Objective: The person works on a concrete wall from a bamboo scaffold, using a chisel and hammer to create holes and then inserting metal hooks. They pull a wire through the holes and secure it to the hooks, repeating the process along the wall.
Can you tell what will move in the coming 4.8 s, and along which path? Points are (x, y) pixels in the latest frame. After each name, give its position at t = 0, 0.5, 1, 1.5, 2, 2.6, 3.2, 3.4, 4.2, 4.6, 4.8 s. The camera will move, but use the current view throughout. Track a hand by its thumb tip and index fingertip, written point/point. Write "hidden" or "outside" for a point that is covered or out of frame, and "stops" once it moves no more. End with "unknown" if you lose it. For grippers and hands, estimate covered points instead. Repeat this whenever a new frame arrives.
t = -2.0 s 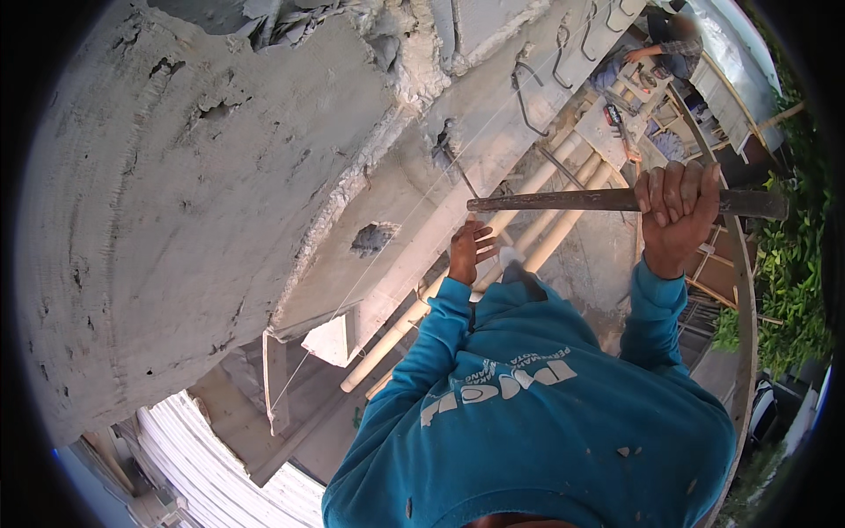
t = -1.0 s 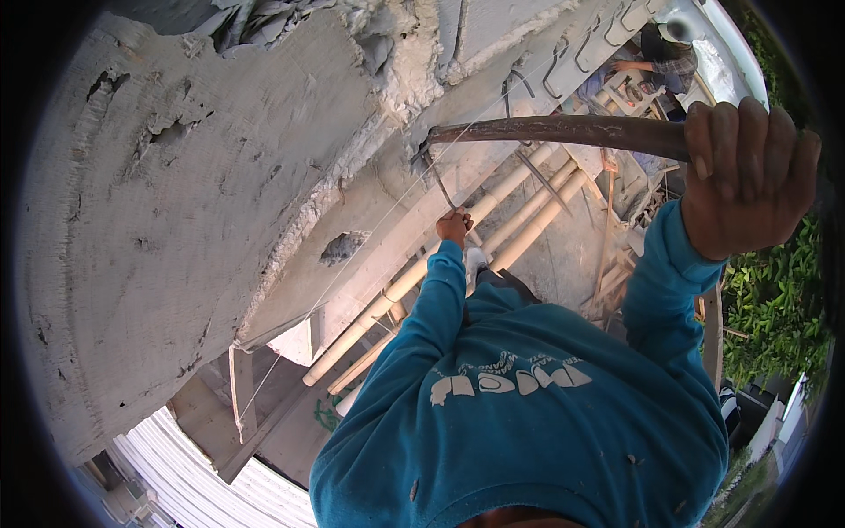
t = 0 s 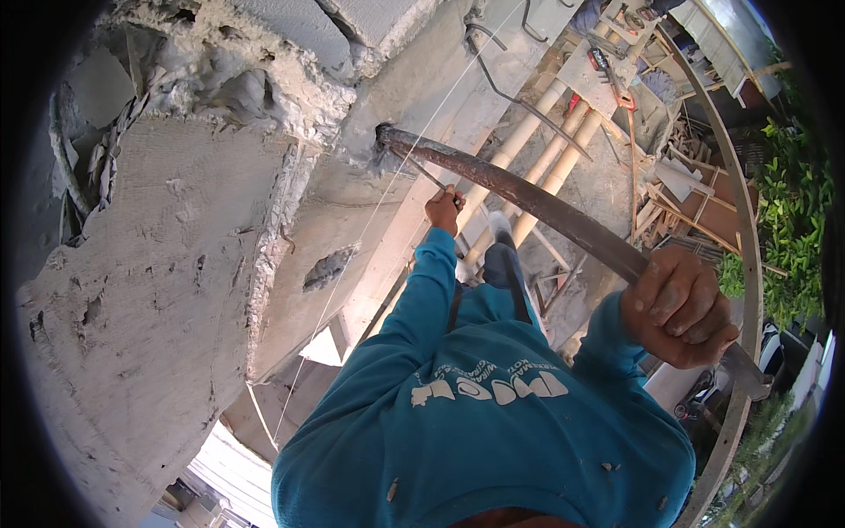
long steel chisel: (570, 222) (585, 229) (366, 203) (583, 238) (549, 239) (555, 222) (553, 225) (535, 237) (480, 213) (481, 200) (488, 200)
left hand: (451, 185)/(455, 186) (457, 181)/(463, 182) (458, 180)/(465, 183) (452, 182)/(455, 178) (447, 190)/(450, 187) (483, 154)/(496, 162) (509, 162)/(509, 162) (501, 177)/(502, 178) (502, 212)/(493, 209) (438, 204)/(447, 207) (451, 193)/(464, 201)
right hand: (737, 349)/(688, 337) (742, 322)/(695, 338) unknown

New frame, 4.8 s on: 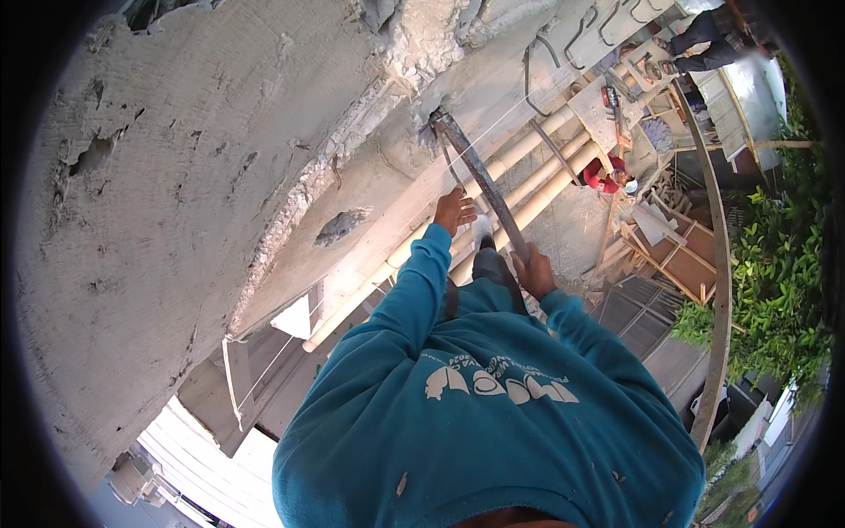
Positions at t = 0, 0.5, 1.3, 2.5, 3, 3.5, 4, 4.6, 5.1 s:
long steel chisel: (494, 198) (509, 196) (523, 210) (487, 214) (475, 208) (475, 198) (500, 174) (526, 168) (534, 205)
bent rebar hook: (450, 166) (449, 163) (456, 165) hidden hidden (457, 150) (453, 151) stops
left hand: (458, 184)/(466, 195) (468, 181)/(474, 181) (478, 189)/(484, 190) (465, 192)/(470, 191) (464, 196)/(471, 194) (460, 206)/(462, 208) (462, 200)/(464, 204) (462, 183)/(464, 178) (462, 176)/(464, 174)
right hand: (510, 256)/(521, 245) (534, 267)/(544, 264) (554, 289)/(561, 282) (514, 269)/(519, 261) (501, 247)/(505, 240) (481, 197)/(483, 197) (508, 214)/(509, 213) (527, 220)/(528, 225) (532, 267)/(535, 275)

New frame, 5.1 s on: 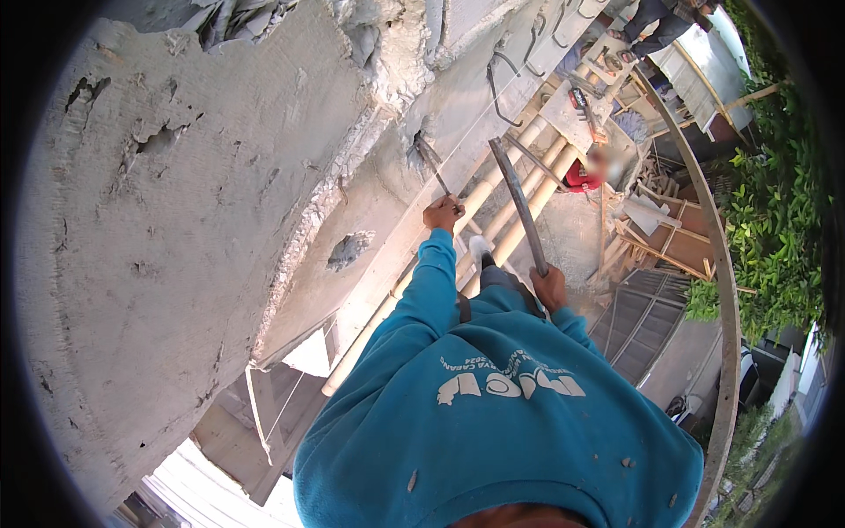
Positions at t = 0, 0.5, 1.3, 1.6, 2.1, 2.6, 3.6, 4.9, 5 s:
long steel chisel: (523, 211) (522, 243) (505, 286) (504, 278) (516, 289) (511, 288) (447, 256) (420, 264) (422, 266)
bent rebar hook: hidden hidden (396, 295) (396, 296) (398, 297) (395, 302) hidden (402, 330) (405, 337)
left hand: (452, 198)/(453, 196) (451, 194)/(456, 198) (398, 304)/(400, 300) (392, 336)/(393, 333) (390, 304)/(391, 300) (398, 314)/(401, 309) (452, 350)/(454, 348) (422, 335)/(424, 333) (426, 341)/(427, 339)
right hand: (533, 269)/(538, 276) (541, 289)/(546, 289) (513, 323)/(518, 322) (515, 316)/(519, 316) (520, 326)/(523, 326) (523, 319)/(529, 319) (468, 250)/(477, 244) (440, 259)/(445, 246) (441, 259)/(445, 246)

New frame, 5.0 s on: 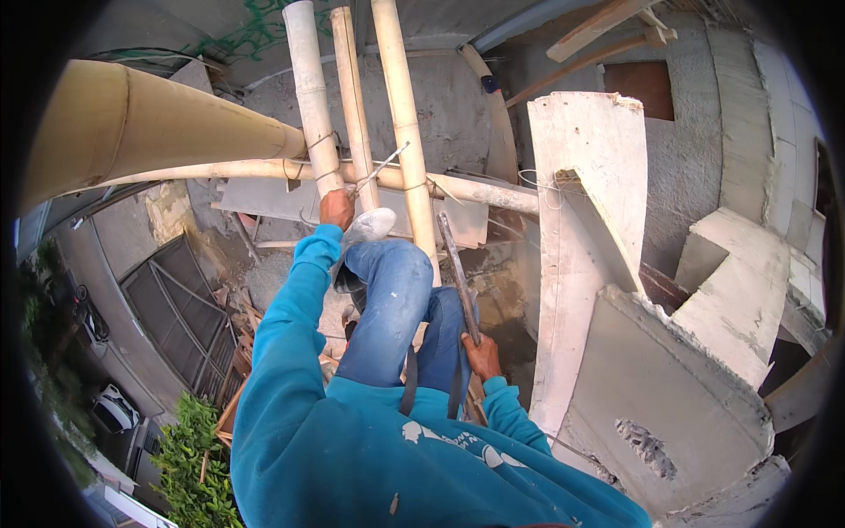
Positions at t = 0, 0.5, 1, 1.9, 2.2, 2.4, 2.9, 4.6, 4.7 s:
long steel chisel: (465, 293) (441, 327) (457, 369) (396, 382) (396, 396) (412, 412) (410, 404) (472, 430) (479, 434)
bent rebar hook: (376, 169) (448, 269) (576, 392) (547, 384) (546, 387) (548, 385) (548, 367) (541, 393) (540, 395)
left hand: (351, 195)/(349, 195) (413, 293)/(413, 278) (558, 399)/(566, 388) (538, 393)/(537, 386) (539, 399)/(537, 391) (542, 394)/(540, 387) (554, 373)/(553, 370) (530, 401)/(539, 392) (525, 405)/(535, 396)
right hand: (464, 334)/(471, 343) (448, 362)/(457, 360) (443, 404)/(444, 398) (350, 392)/(339, 389) (349, 389)/(339, 386) (370, 402)/(353, 395) (366, 397)/(350, 392) (414, 478)/(409, 477) (420, 482)/(414, 482)

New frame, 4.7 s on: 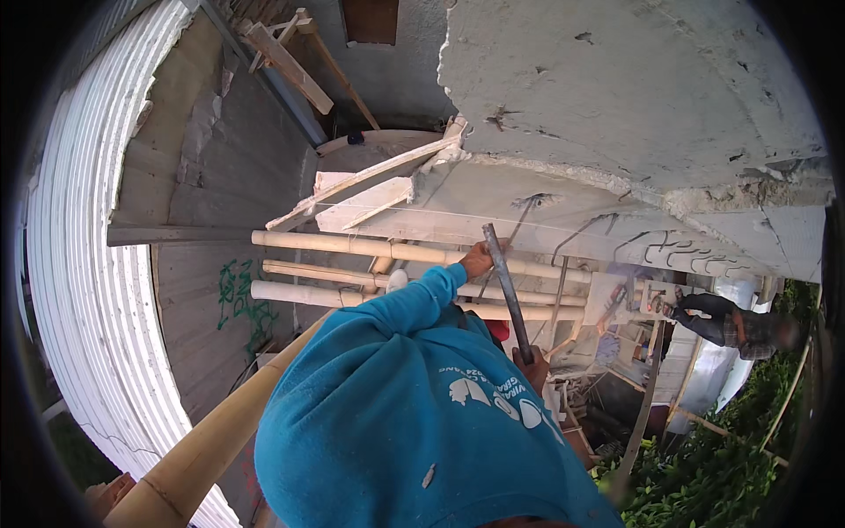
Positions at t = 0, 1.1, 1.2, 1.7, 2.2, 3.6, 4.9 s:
long steel chisel: (511, 296) (492, 235) (484, 234) (461, 228) (439, 252) (299, 319) (184, 70)
bent rebar hook: (508, 242) (510, 244) (519, 237) (506, 237) (499, 244) hidden (808, 186)
left hand: (502, 258)/(509, 244) (517, 256)/(517, 232) (513, 241)/(517, 231) (492, 230)/(506, 221) (469, 247)/(484, 240) (303, 296)/(318, 293) (173, 51)/(199, 31)
right hand: (516, 350)/(521, 353) (544, 260)/(545, 272) (540, 257)/(540, 267) (510, 233)/(512, 239) (504, 232)/(506, 237) (427, 177)/(434, 179) (799, 153)/(804, 146)

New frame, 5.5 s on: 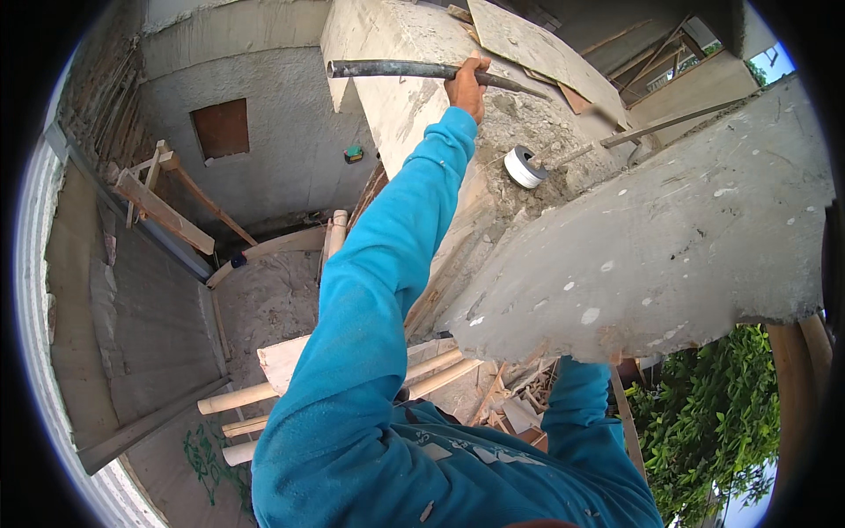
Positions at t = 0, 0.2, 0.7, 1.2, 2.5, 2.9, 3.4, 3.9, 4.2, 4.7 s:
long steel chisel: (436, 71) (457, 86) (472, 109) hidden hidden hidden hidden hidden hidden hidden
bent rebar hook: hidden hidden hidden (656, 240) hidden (621, 383) (541, 363) (470, 399) (475, 382) (477, 380)
left hand: (464, 46)/(468, 50) (473, 69)/(460, 75) (449, 103)/(440, 114) unknown
right hand: (678, 237)/(688, 217) (682, 244)/(693, 224) (665, 235)/(678, 215) (656, 225)/(677, 212) (656, 221)/(696, 216) (675, 299)/(686, 285) (533, 367)/(530, 354) (480, 384)/(471, 377) (466, 387)/(457, 382) (471, 388)/(463, 381)

